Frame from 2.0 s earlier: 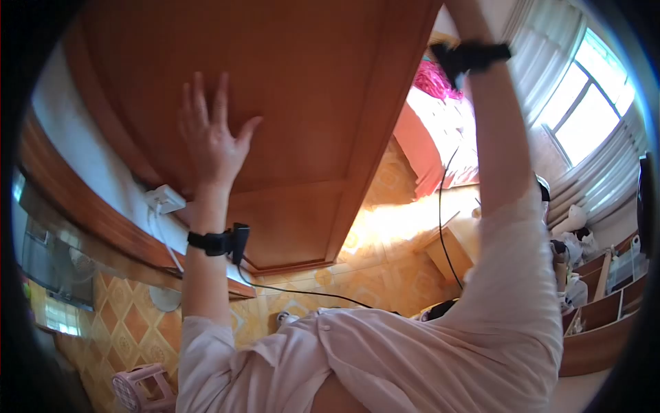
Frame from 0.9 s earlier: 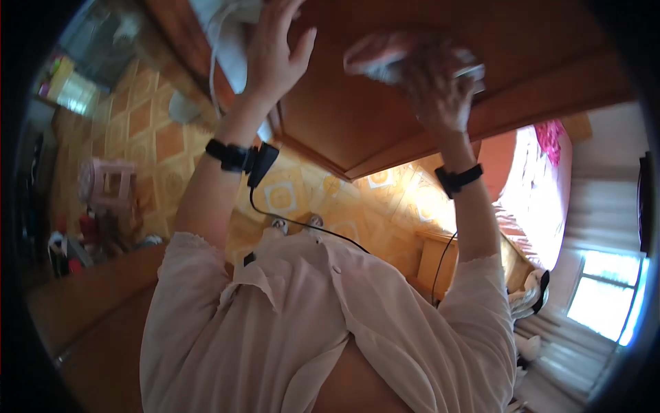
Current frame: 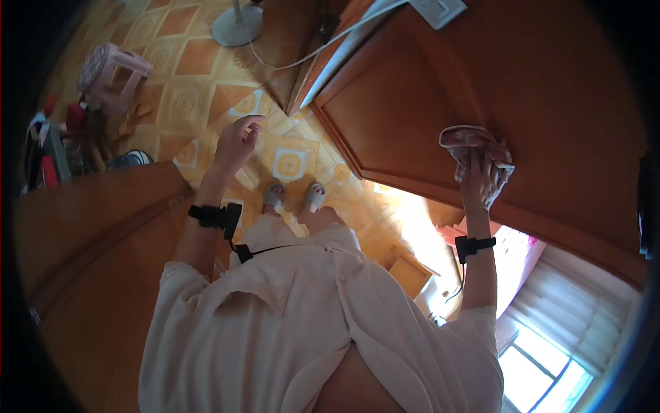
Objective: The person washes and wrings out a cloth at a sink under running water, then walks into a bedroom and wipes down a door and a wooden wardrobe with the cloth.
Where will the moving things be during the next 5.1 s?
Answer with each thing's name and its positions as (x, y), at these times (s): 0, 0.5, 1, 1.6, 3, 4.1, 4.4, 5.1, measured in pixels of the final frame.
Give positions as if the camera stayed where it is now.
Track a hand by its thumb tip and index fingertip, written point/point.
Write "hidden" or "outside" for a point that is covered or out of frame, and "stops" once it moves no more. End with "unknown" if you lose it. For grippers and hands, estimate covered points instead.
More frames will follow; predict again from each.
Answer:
pink and white cloth: (477, 157) (370, 90) (386, 115) (499, 230) (523, 226) (510, 168) (509, 171) (520, 167)
left hand: (258, 130)/(263, 117) (259, 151)/(262, 144) (276, 152)/(279, 146) (362, 145)/(368, 140) (467, 248)/(465, 244) (499, 217)/(493, 210) (495, 226)/(490, 219) (506, 218)/(502, 212)
right hand: (471, 159)/(475, 141) (382, 104)/(378, 95) (398, 122)/(392, 113) (496, 235)/(502, 225) (516, 232)/(514, 224) (503, 180)/(505, 173) (504, 181)/(508, 173) (517, 179)/(518, 171)

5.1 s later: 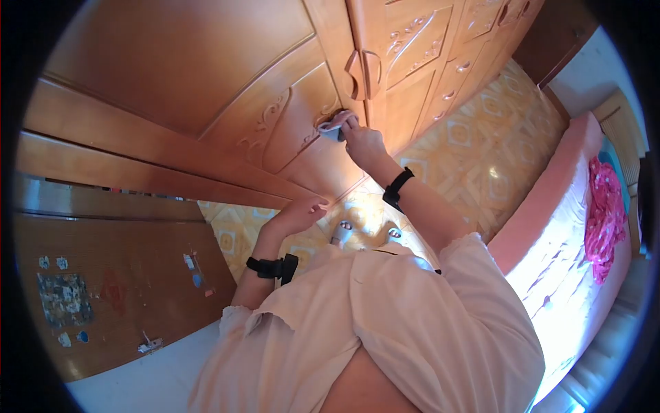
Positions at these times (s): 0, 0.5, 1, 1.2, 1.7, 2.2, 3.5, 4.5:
pink and white cloth: (336, 124) (380, 101) (413, 80) (389, 82) (443, 25) (439, 31) outside (221, 39)
left hand: (324, 214)/(326, 207) (330, 203)/(330, 195) (344, 200)/(346, 193) (351, 176)/(353, 169) (335, 177)/(333, 173) (413, 144)/(406, 140) (413, 168)/(400, 161) (406, 234)/(395, 225)
right hand: (352, 145)/(344, 131) (369, 105)/(376, 104) (397, 90)/(400, 94) (376, 102)/(377, 90) (425, 35)/(427, 20) (434, 40)/(428, 29) outside (248, 35)/(208, 51)

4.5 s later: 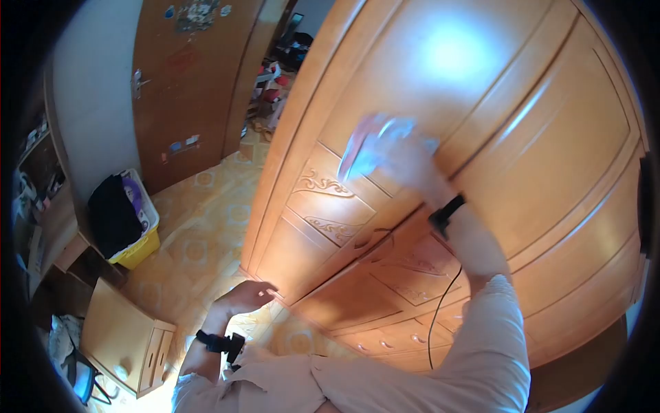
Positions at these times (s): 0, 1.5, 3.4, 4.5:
pink and white cloth: (379, 145) (596, 58) (497, 306) (568, 292)
left hand: (273, 299)/(275, 292) (461, 128)/(469, 85) (511, 280)/(528, 273) (508, 292)/(522, 287)
right hand: (384, 158)/(373, 140) (568, 35)/(589, 38) (513, 303)/(511, 292) (566, 287)/(575, 286)

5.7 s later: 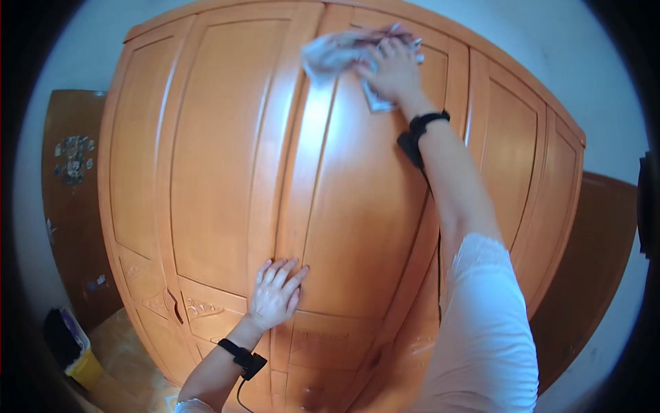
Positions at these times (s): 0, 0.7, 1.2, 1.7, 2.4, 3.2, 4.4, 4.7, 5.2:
pink and white cloth: (361, 57) (404, 305) (426, 281) (449, 253) (478, 268) (458, 327) (527, 180) (556, 190) (524, 270)
left hand: (296, 293)/(306, 270) (375, 285)/(387, 261) (382, 284)/(388, 264) (390, 286)/(395, 265) (358, 385)/(358, 367) (434, 384)/(437, 367) (506, 281)/(512, 261) (495, 277)/(498, 258) (497, 276)/(501, 259)
right hand: (361, 70)/(372, 50) (404, 304)/(413, 286) (486, 119)/(493, 108) (463, 215)/(482, 194) (480, 265)/(484, 245) (464, 336)/(462, 326) (528, 189)/(533, 172) (544, 188)/(556, 177) (524, 275)/(526, 261)

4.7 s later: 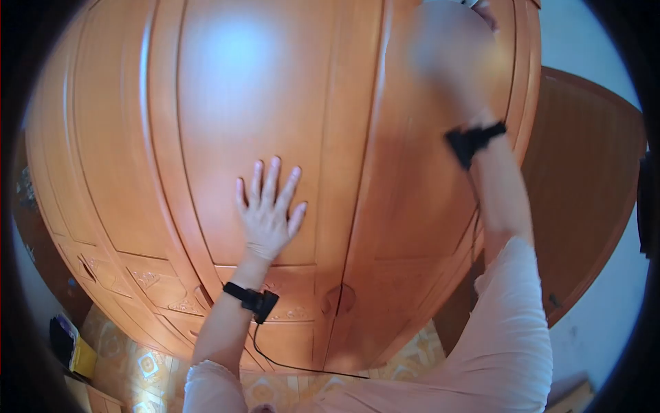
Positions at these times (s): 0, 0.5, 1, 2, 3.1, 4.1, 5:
pink and white cloth: (454, 36) (407, 192) (386, 241) (350, 311) (355, 339) (437, 393) (427, 396)
wooden wardrobe door: (266, 176) (266, 176) (266, 176) (268, 258) (219, 348) (122, 252) (132, 252)
wooden wardrobe door: (423, 191) (423, 191) (423, 191) (423, 191) (422, 209) (524, 188) (526, 177)
right hand: (416, 31)/(448, 14) (409, 202)/(409, 175) unknown

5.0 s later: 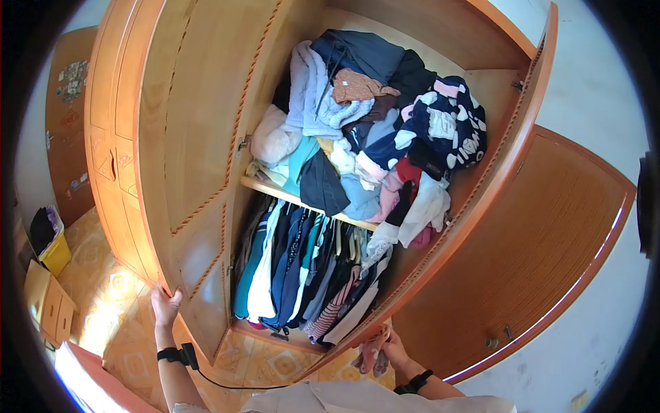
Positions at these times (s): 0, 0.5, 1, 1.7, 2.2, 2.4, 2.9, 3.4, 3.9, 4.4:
pink and white cloth: (372, 351) (368, 346) (366, 347) (362, 342) (337, 317) (331, 310) (340, 276) (392, 198) (341, 245) (340, 220)
wooden wardrobe door: (191, 150) (182, 167) (174, 169) (172, 170) (169, 174) (167, 177) (184, 237) (194, 268) (201, 288) (206, 295)
wooden wardrobe door: (493, 196) (483, 205) (472, 216) (468, 210) (442, 199) (431, 196) (408, 208) (394, 224) (390, 231) (385, 233)
right hand: (373, 342)/(374, 328) (370, 339)/(369, 325) (369, 337)/(369, 325) (364, 333)/(363, 320) (345, 310)/(346, 298) (338, 300)/(340, 287) (342, 264)/(344, 255) (376, 199)/(385, 184) (345, 246)/(343, 235) (338, 227)/(337, 218)

